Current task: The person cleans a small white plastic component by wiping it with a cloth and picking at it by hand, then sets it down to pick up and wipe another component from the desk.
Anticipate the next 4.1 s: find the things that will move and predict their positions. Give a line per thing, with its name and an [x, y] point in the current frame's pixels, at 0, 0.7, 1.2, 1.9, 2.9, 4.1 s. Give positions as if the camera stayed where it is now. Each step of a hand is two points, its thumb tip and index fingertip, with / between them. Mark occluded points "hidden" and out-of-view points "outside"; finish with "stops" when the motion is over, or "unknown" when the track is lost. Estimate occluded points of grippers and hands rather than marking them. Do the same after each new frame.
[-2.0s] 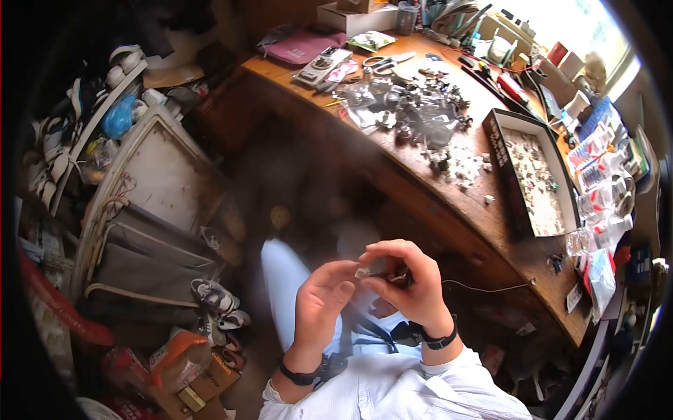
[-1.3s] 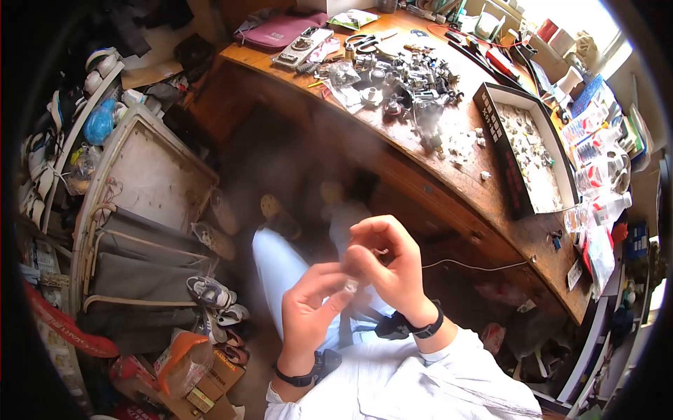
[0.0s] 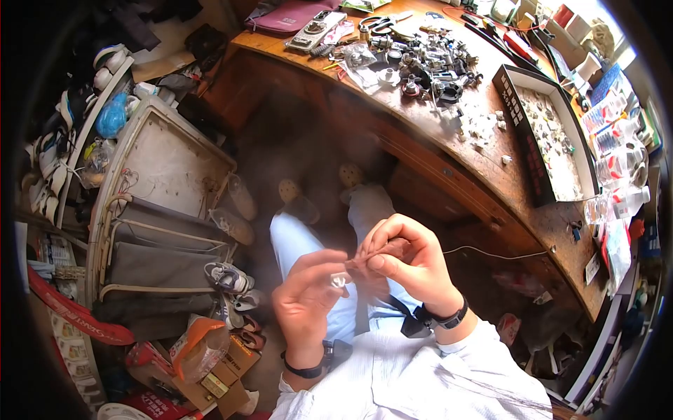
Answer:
reddish-brown cloth: [363, 265] [381, 263] [379, 266] [379, 260] [378, 271] [371, 263]
small white plastic component: [340, 279] [347, 268] [350, 269] [344, 259] [342, 274] [345, 272]
left hand: [342, 289]/[340, 266] [350, 274]/[345, 255] [353, 276]/[344, 257] [341, 265]/[340, 246] [352, 279]/[341, 269] [349, 277]/[343, 255]
right hand: [370, 261]/[370, 248] [361, 270]/[368, 254] [363, 269]/[367, 257] [365, 267]/[369, 251] [360, 278]/[363, 265] [359, 269]/[360, 258]

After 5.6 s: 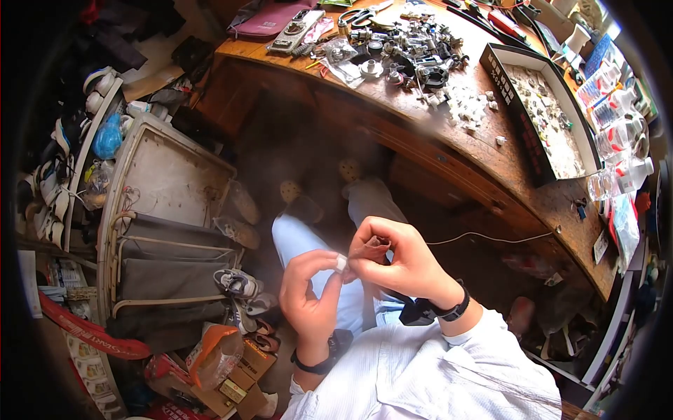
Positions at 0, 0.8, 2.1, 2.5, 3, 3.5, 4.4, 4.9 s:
small white plastic component: [341, 264] [348, 269] [336, 266] [332, 262] [341, 264] [341, 262] [342, 259] [344, 240]
left hand: [339, 272]/[332, 261] [343, 271]/[342, 265] [335, 272]/[328, 257] [342, 268]/[331, 253] [343, 270]/[338, 255] [336, 258]/[340, 244] [338, 262]/[335, 250] [335, 256]/[322, 231]
right hand: [357, 263]/[358, 254] [361, 268]/[363, 262] [353, 271]/[359, 262] [349, 268]/[356, 256] [353, 267]/[356, 257] [351, 254]/[358, 247] [362, 239]/[370, 234] [358, 247]/[364, 235]

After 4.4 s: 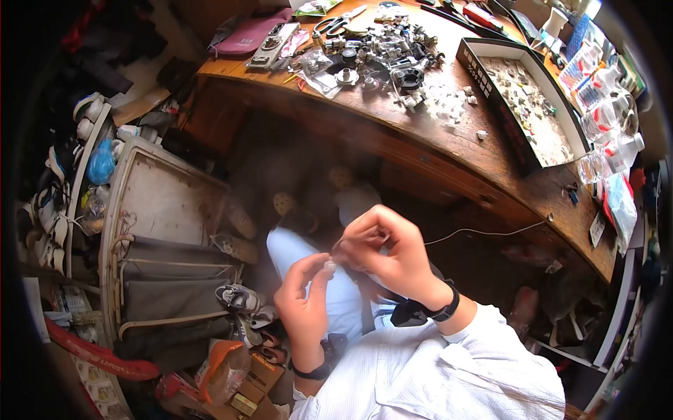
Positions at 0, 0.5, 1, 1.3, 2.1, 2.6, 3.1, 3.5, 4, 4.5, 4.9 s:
reddish-brown cloth: [361, 248] [358, 250] [458, 128] [479, 145] [362, 249] [353, 251] [357, 253] [360, 256] [357, 254] [354, 253] [350, 252]
small white plastic component: [329, 267] [329, 249] [414, 149] hidden hidden hidden hidden hidden hidden hidden hidden
small white plastic component: [482, 134] [482, 134] hidden hidden [334, 257] [325, 258] [336, 259] [338, 257] [338, 260] [335, 257] [326, 258]
left hand: [326, 270]/[322, 259] [322, 265]/[308, 242] [333, 269]/[326, 245] [341, 263]/[338, 241] [330, 266]/[326, 247] [325, 266]/[312, 253] [330, 266]/[323, 254] [331, 263]/[330, 250] [330, 269]/[325, 253] [330, 265]/[328, 247] [330, 268]/[320, 250]
right hand: [344, 247]/[352, 241] [342, 254]/[346, 243] [448, 125]/[457, 108] [479, 138]/[479, 130] [346, 260]/[333, 230] [347, 256]/[337, 236] [347, 261]/[346, 246] [347, 266]/[348, 251] [345, 261]/[346, 250] [348, 257]/[344, 245] [343, 262]/[341, 250]

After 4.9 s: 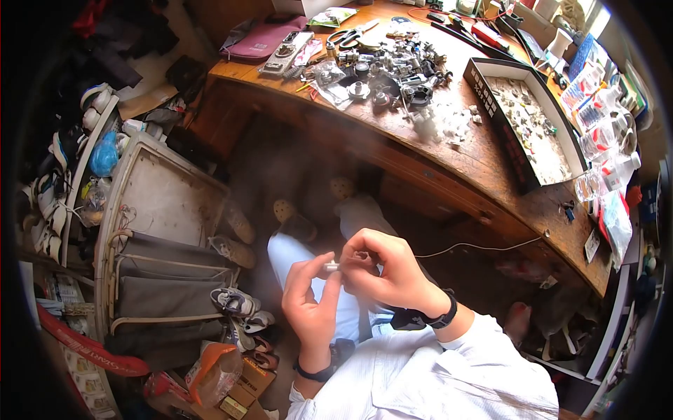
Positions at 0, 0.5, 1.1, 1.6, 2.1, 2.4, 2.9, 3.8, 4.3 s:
reddish-brown cloth: [359, 259] [361, 264] [363, 262] [359, 262] [362, 273] [354, 284] [359, 275] [362, 267] [365, 264]
left hand: [337, 275]/[329, 257] [335, 273]/[334, 257] [334, 274]/[336, 259] [328, 279]/[321, 267] [328, 277]/[321, 266] [322, 279]/[317, 267] [319, 278]/[313, 263] [331, 272]/[330, 261] [328, 270]/[328, 258]
right hand: [351, 269]/[350, 258] [352, 270]/[352, 257] [353, 270]/[352, 256] [351, 268]/[351, 256] [349, 273]/[349, 263] [342, 284]/[339, 275] [346, 281]/[347, 268] [348, 270]/[352, 259] [352, 270]/[354, 259]

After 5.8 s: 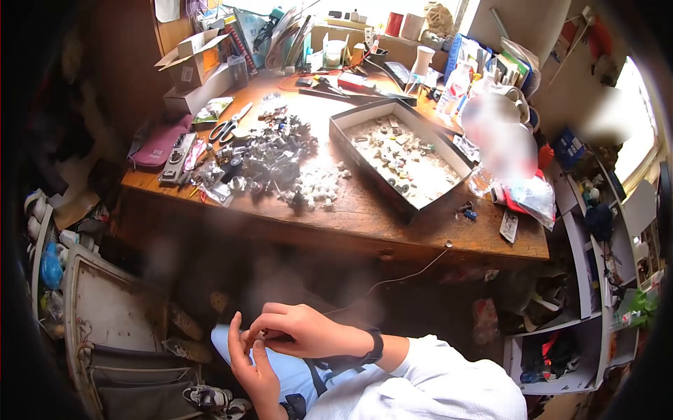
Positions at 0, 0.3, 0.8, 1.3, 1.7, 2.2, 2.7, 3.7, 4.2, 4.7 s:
reddish-brown cloth: [273, 335] [279, 327] [345, 205] [338, 207] [343, 211] [273, 343] [260, 343] [274, 332] [273, 324] [274, 333]
small white plastic component: [261, 334] [267, 326] [333, 197] hidden hidden hidden hidden hidden hidden hidden
small white plastic component: [346, 174] [346, 174] [346, 174] [344, 174] [347, 171] [245, 321] [244, 338] [265, 340] [251, 339] [259, 340]
left hand: [256, 337]/[236, 315] [264, 331]/[245, 308] [272, 339]/[262, 321] [282, 341]/[276, 326] [276, 343]/[272, 328] [247, 328]/[242, 313] [238, 343]/[248, 331] [262, 342]/[261, 332] [244, 339]/[257, 332] [254, 341]/[255, 331]
right hand: [269, 344]/[257, 334] [274, 336]/[266, 322] [333, 206]/[338, 195] [341, 188]/[343, 178] [348, 191]/[346, 172] [274, 337]/[246, 323] [269, 332]/[247, 328] [270, 333]/[263, 326] [265, 321]/[262, 315] [266, 336]/[262, 327]

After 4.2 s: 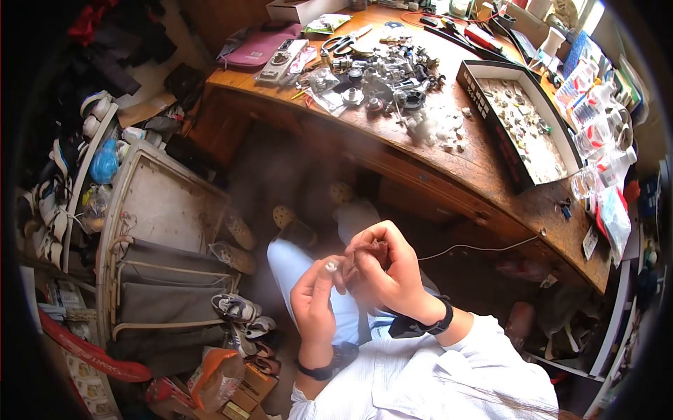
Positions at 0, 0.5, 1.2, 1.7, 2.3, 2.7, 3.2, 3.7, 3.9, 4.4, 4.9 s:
reddish-brown cloth: [368, 256] [365, 267] [367, 269] [374, 271] [369, 269] [376, 268] [366, 278] [356, 274] [348, 281] [350, 277] [346, 271]
small white plastic component: [331, 267] [338, 270] [342, 271] [350, 278] [345, 277] [353, 278] [341, 280] [337, 275] [333, 274] [324, 268] [325, 270]
left hand: [327, 266]/[343, 260] [336, 270]/[340, 259] [340, 278]/[333, 264] [347, 280]/[345, 267] [338, 280]/[344, 260] [344, 280]/[352, 261] [337, 282]/[336, 272] [330, 276]/[333, 267] [323, 275]/[329, 266] [316, 271]/[319, 261] [317, 270]/[321, 263]
right hand: [360, 250]/[359, 243] [353, 269]/[355, 257] [354, 270]/[353, 264] [361, 276]/[363, 272] [353, 278]/[357, 266] [359, 278]/[363, 265] [356, 283]/[355, 269] [343, 278]/[355, 266] [337, 285]/[347, 273] [338, 278]/[340, 266] [333, 272]/[335, 271]

